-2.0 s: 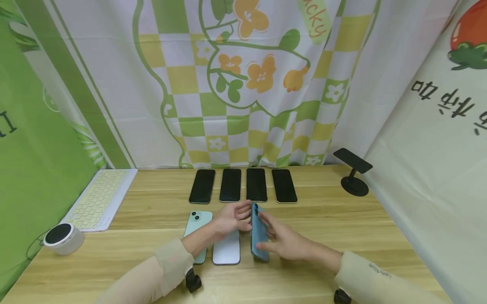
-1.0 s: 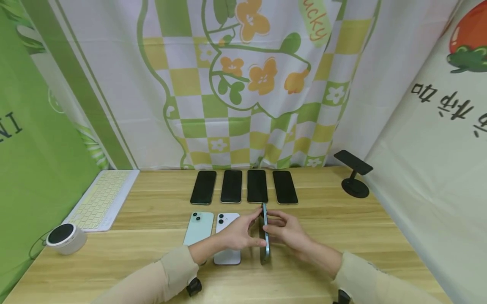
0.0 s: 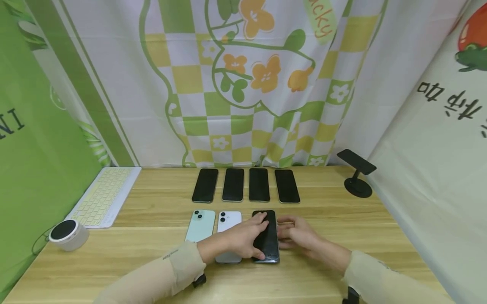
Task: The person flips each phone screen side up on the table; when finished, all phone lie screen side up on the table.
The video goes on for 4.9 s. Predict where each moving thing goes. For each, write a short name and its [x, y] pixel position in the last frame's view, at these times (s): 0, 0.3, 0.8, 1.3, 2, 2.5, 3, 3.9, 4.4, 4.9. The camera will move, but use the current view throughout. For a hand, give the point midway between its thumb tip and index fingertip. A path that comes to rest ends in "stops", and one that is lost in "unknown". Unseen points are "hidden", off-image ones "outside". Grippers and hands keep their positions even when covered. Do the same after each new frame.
left hand: [271, 238] [271, 238] [270, 232] [235, 230] [224, 228] [226, 219] [225, 212] [234, 219] [239, 221] [238, 233]
right hand: [279, 226] [280, 221] [278, 214] [242, 230] [229, 245] [230, 244] [231, 242] [231, 224] [237, 223] [245, 226]

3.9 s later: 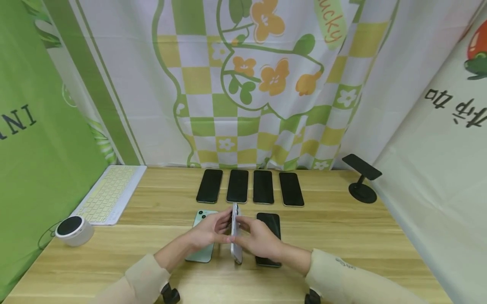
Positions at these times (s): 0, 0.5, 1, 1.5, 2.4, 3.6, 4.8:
left hand: [238, 220] [243, 222] [242, 235] [240, 239] [233, 233] [202, 226] [201, 212]
right hand: [236, 225] [242, 225] [249, 228] [252, 230] [245, 217] [204, 247] [203, 232]

